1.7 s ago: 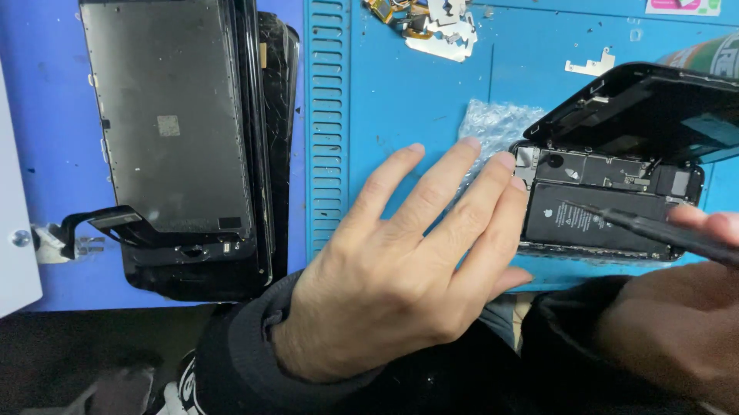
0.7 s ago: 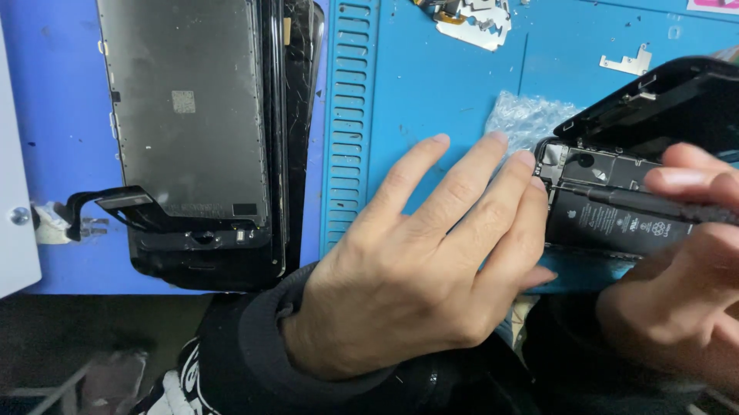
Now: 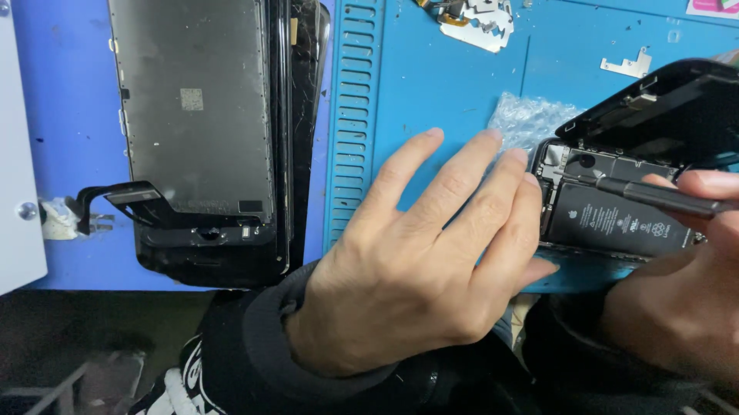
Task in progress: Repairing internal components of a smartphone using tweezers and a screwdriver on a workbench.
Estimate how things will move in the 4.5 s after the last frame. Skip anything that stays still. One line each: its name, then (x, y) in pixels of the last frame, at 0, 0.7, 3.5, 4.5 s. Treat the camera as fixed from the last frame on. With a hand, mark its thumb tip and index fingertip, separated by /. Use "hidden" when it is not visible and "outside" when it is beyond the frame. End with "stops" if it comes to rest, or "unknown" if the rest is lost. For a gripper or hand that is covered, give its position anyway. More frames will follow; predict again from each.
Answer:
black precision screwdriver with silver cap: (658, 196) (657, 186) outside outside
left hand: (547, 272)/(526, 183) (537, 273)/(518, 188) (600, 304)/(541, 195) (602, 292)/(523, 178)
right hand: (680, 233)/(678, 241) (640, 219)/(644, 214) outside (687, 255)/(701, 214)

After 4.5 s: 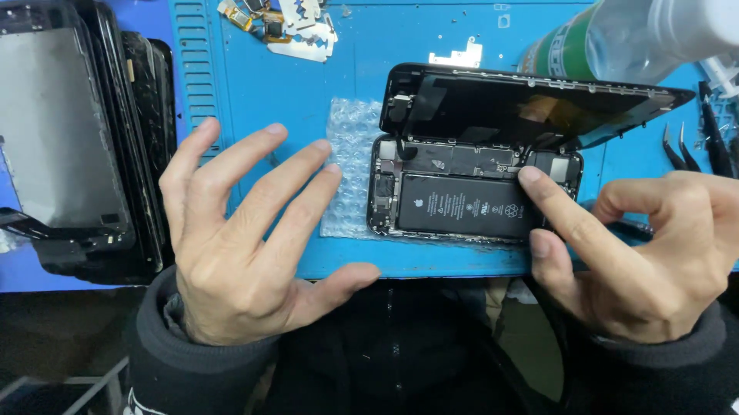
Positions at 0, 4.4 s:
left hand: (381, 265)/(326, 171) (445, 177)/(427, 69)
right hand: (546, 223)/(536, 182) (697, 225)/(706, 213)

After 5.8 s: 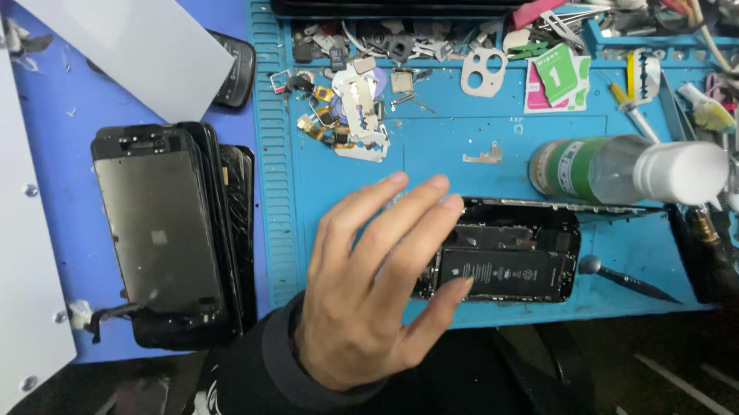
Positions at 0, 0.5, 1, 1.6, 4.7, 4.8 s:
black curved tweezers: hidden (614, 106) (589, 89) (576, 104) hidden (642, 191)
small L-shaped metal cover plate: (486, 157) (486, 157) (486, 157) (486, 157) hidden (552, 218)
left hand: (460, 276)/(448, 202) (447, 250)/(425, 198) (442, 252)/(430, 211) (442, 252)/(429, 216) (498, 347)/(498, 302) (516, 361)/(502, 294)

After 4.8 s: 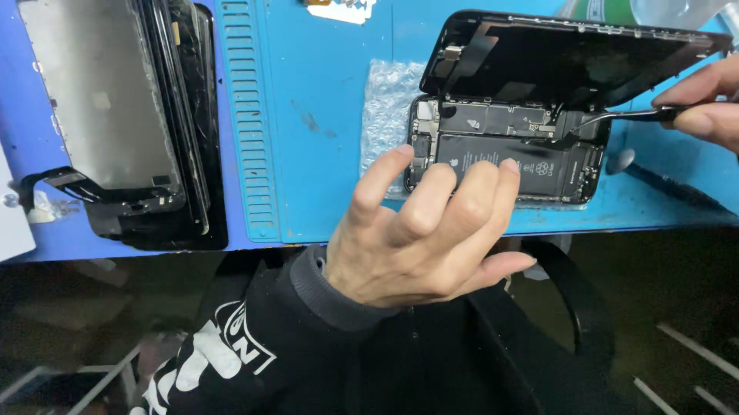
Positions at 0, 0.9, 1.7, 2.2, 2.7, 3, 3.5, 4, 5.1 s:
black curved tweezers: (661, 114) (640, 119) (630, 119) (656, 114) (662, 231) (622, 227) (615, 228) (604, 219) (600, 214)
small L-shaped metal cover plate: (559, 142) (533, 141) (514, 140) (515, 138) (523, 134) (517, 132) (511, 129) (504, 126) (501, 117)
left hand: (511, 256)/(495, 177) (521, 278)/(498, 162) (529, 283)/(503, 153) (522, 276)/(503, 151) (525, 277)/(502, 156) (529, 272)/(497, 150) (523, 273)/(499, 156) (523, 267)/(497, 152) (518, 264)/(490, 146)
right hand: (680, 120)/(673, 114) (657, 122)/(646, 111) (653, 124)/(634, 106) (672, 128)/(662, 109) (649, 218)/(623, 184) (583, 223)/(557, 151) (579, 198)/(549, 148) (574, 204)/(545, 147) (572, 196)/(538, 141)

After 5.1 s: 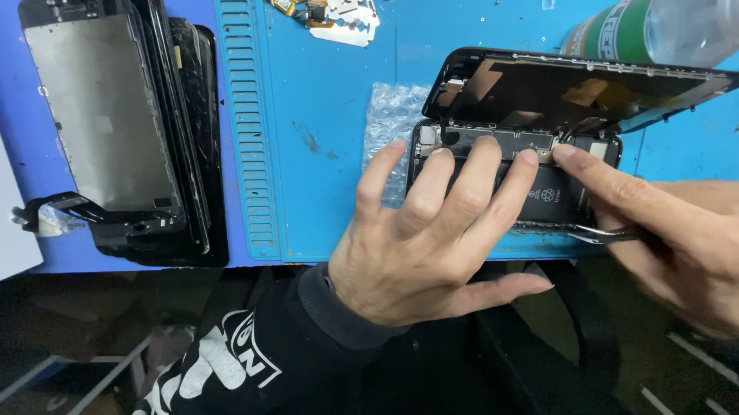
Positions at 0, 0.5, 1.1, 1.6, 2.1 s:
black curved tweezers: (633, 233) (630, 237) (621, 241) stops
left hand: (544, 287)/(519, 162) (542, 290)/(517, 167) (553, 270)/(542, 179) (560, 275)/(540, 164) (562, 272)/(538, 161)
right hand: (602, 211)/(568, 152) (602, 228)/(563, 152) (596, 233)/(566, 162) (596, 243)/(569, 164) (600, 249)/(573, 163)

